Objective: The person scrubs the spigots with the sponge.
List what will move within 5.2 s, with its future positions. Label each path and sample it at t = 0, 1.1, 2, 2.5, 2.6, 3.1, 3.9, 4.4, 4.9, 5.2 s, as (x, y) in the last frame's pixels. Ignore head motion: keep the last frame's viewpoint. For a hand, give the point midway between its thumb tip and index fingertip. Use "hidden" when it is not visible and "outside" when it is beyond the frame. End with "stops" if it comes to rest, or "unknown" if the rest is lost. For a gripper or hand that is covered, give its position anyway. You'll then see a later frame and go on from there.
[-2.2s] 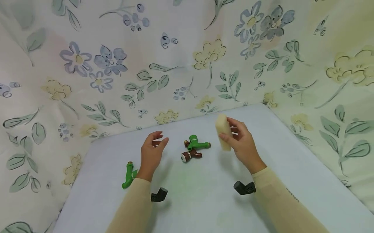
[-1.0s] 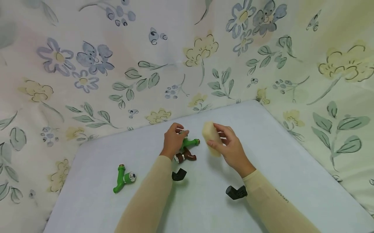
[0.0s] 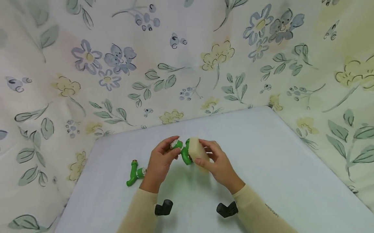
cream sponge: (198, 153) (196, 155) (187, 152) (186, 148) (187, 147) (191, 141) (184, 149) (187, 146) (193, 141) (187, 146)
green spigot: (184, 151) (183, 157) (177, 146) (176, 143) (177, 143) (179, 146) (174, 139) (176, 143) (180, 145) (175, 143)
left hand: (178, 143) (181, 152) (173, 141) (172, 139) (173, 140) (173, 141) (169, 138) stops
right hand: (197, 151) (195, 153) (186, 150) (184, 146) (186, 144) (189, 139) (182, 147) (185, 144) (192, 138) (184, 144)

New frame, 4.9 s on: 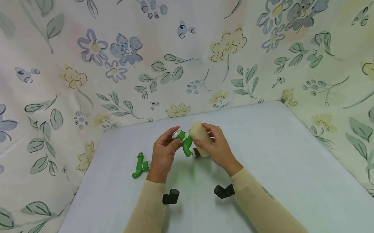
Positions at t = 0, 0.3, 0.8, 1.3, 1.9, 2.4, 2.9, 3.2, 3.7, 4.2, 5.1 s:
cream sponge: (200, 137) (193, 142) (191, 143) (195, 140) (203, 134) (200, 136) (196, 140) (193, 142) (194, 140) (196, 139) (203, 132)
green spigot: (185, 140) (181, 139) (176, 134) (181, 137) (186, 138) (184, 137) (182, 137) (181, 134) (180, 133) (182, 136) (187, 136)
right hand: (198, 133) (190, 139) (189, 142) (193, 136) (202, 130) (199, 132) (195, 134) (193, 136) (193, 136) (194, 134) (203, 127)

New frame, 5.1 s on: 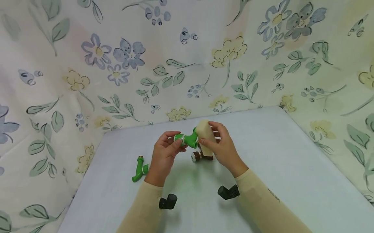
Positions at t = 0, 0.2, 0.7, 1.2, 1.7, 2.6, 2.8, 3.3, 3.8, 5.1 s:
cream sponge: (205, 136) (205, 137) (200, 145) (197, 144) (201, 141) (200, 145) (199, 145) (200, 143) (197, 142) (204, 138)
left hand: (179, 137) (180, 137) (178, 135) (176, 135) (177, 137) (178, 138) (178, 138) (189, 145) (193, 150) (194, 151)
right hand: (204, 131) (204, 133) (198, 139) (196, 139) (198, 136) (198, 139) (199, 139) (200, 137) (196, 139) (203, 134)

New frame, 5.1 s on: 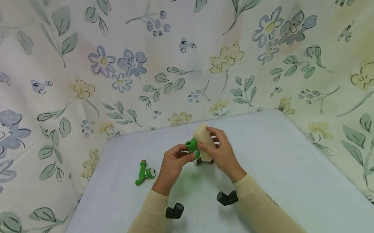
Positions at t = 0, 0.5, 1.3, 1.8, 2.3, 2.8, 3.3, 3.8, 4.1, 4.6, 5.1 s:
cream sponge: (204, 140) (195, 146) (199, 145) (201, 144) (207, 140) (204, 143) (200, 147) (197, 149) (200, 152) (199, 154) (199, 155)
green spigot: (193, 146) (191, 147) (189, 148) (191, 149) (194, 148) (193, 150) (189, 149) (187, 145) stops
right hand: (203, 136) (194, 143) (197, 141) (199, 140) (206, 136) (202, 140) (197, 144) (196, 146) (197, 148) stops

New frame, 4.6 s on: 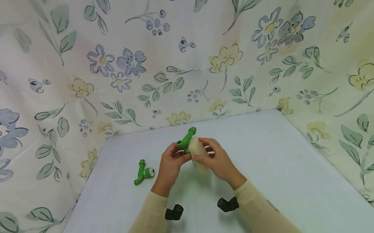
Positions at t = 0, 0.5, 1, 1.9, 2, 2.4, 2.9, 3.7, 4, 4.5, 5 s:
cream sponge: (199, 153) (198, 155) (197, 157) (197, 157) (195, 159) (198, 157) (197, 156) (191, 158) (191, 157) (195, 157) (192, 155)
green spigot: (186, 141) (186, 142) (184, 142) (186, 141) (184, 141) (185, 143) (185, 145) (179, 141) (178, 141) (183, 143) (178, 143)
left hand: (188, 150) (189, 150) (188, 149) (186, 148) (185, 147) (185, 150) (185, 150) (182, 147) (182, 147) (181, 148) (178, 145)
right hand: (196, 148) (197, 150) (195, 153) (194, 153) (193, 154) (193, 150) (194, 151) (189, 155) (189, 154) stops

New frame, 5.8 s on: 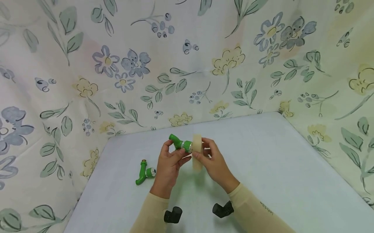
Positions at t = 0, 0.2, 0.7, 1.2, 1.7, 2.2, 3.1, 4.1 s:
cream sponge: (197, 151) (196, 153) (195, 154) (198, 153) (197, 153) (193, 155) (191, 157) (206, 151)
green spigot: (181, 144) (181, 144) (179, 144) (182, 145) (181, 145) (179, 145) (177, 144) (160, 153)
left hand: (180, 145) (180, 146) (180, 146) (180, 146) (180, 146) (179, 147) (177, 145) (162, 155)
right hand: (196, 146) (196, 147) (194, 150) (197, 147) (196, 149) (192, 152) (190, 154) (205, 148)

